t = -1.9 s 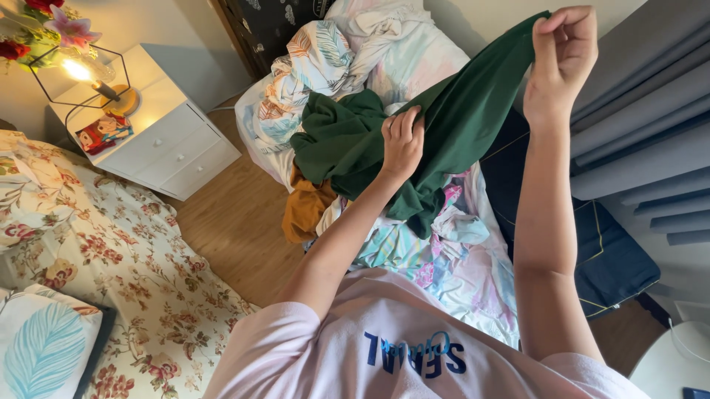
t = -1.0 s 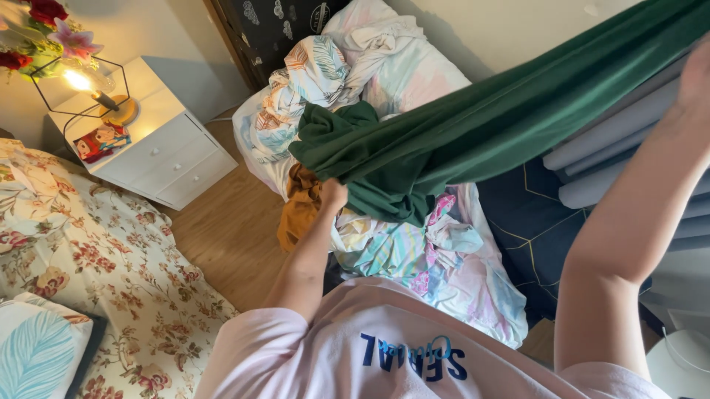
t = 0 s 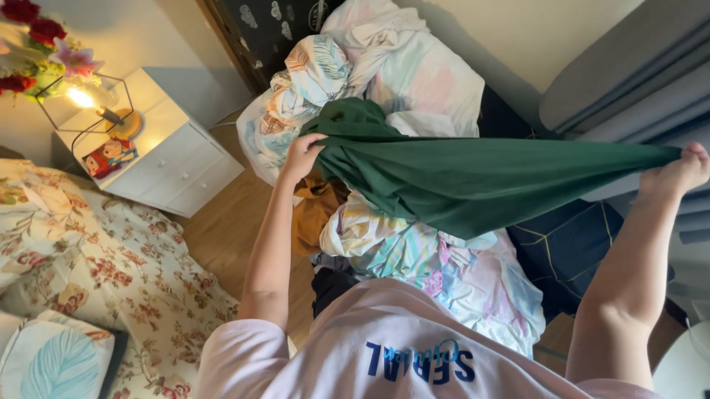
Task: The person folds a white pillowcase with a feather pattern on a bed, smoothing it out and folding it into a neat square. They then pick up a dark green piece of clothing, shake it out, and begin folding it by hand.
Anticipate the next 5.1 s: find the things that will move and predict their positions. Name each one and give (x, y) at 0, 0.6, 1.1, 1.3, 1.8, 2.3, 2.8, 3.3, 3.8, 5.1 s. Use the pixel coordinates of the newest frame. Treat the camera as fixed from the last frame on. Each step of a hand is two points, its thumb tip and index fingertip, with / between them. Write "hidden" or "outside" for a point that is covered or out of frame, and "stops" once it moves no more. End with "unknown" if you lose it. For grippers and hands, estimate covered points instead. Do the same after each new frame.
dark green cloth: (433, 177) (412, 175) (384, 177) (383, 176) (378, 174) (378, 177) (377, 176) (374, 175) (385, 158) (398, 153)
left hand: (323, 148)/(327, 138) (347, 141)/(342, 131) (368, 154)/(364, 144) (368, 156)/(367, 146) (362, 157)/(356, 148) (362, 161)/(367, 142) (364, 162)/(374, 145) (362, 161)/(364, 160) (385, 173)/(377, 161) (398, 168)/(393, 161)
right hand: (691, 155)/(696, 143) (500, 101)/(510, 109) (371, 157)/(375, 154) (375, 158)/(376, 160) (384, 151)/(383, 154) (377, 159)/(381, 162) (375, 149)/(374, 144) (378, 136)/(387, 155) (408, 117)/(405, 126) (431, 105)/(427, 115)

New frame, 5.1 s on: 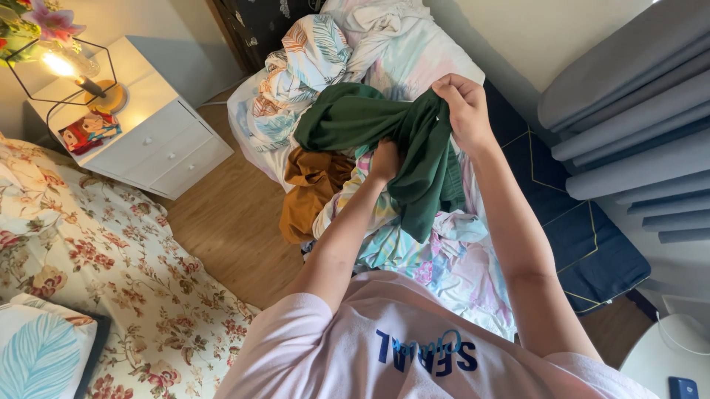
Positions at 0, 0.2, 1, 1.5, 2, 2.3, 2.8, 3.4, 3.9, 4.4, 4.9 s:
dark green cloth: (399, 135) (402, 136) (415, 133) (433, 147) (456, 75) (424, 144) (410, 160) (413, 160) (406, 157) stops
left hand: (398, 153)/(393, 145) (384, 154)/(382, 158) (409, 147)/(396, 135) (373, 124)/(363, 129) outside (354, 107)/(350, 106) (424, 135)/(418, 138) (438, 133)/(429, 133) (429, 149)/(420, 157) (369, 130)/(358, 143) (381, 178)/(374, 185)
right hand: (437, 83)/(433, 93) (458, 78)/(452, 86) (487, 76)/(482, 93) (546, 95)/(537, 109) (670, 60)/(647, 69) (551, 84)/(546, 88) (497, 87)/(497, 95) (495, 82)/(495, 92) (481, 83)/(481, 93) (509, 71)/(505, 85) (535, 59)/(526, 73)

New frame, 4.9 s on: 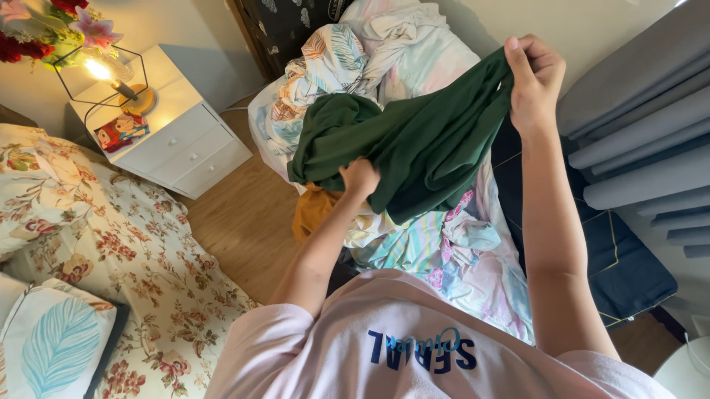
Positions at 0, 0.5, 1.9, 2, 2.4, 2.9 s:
dark green cloth: (399, 144) (407, 109) (400, 130) (400, 130) (396, 130) (389, 131)
left hand: (376, 169)/(369, 176) (298, 63)/(303, 72) (411, 156)/(410, 143) (421, 158)/(413, 149) (404, 151)/(405, 146) (398, 157)/(390, 160)
right hand: (513, 43)/(505, 57) (586, 31)/(576, 55) (512, 54)/(508, 69) (514, 54)/(510, 66) (510, 50)/(503, 64) (499, 45)/(494, 59)

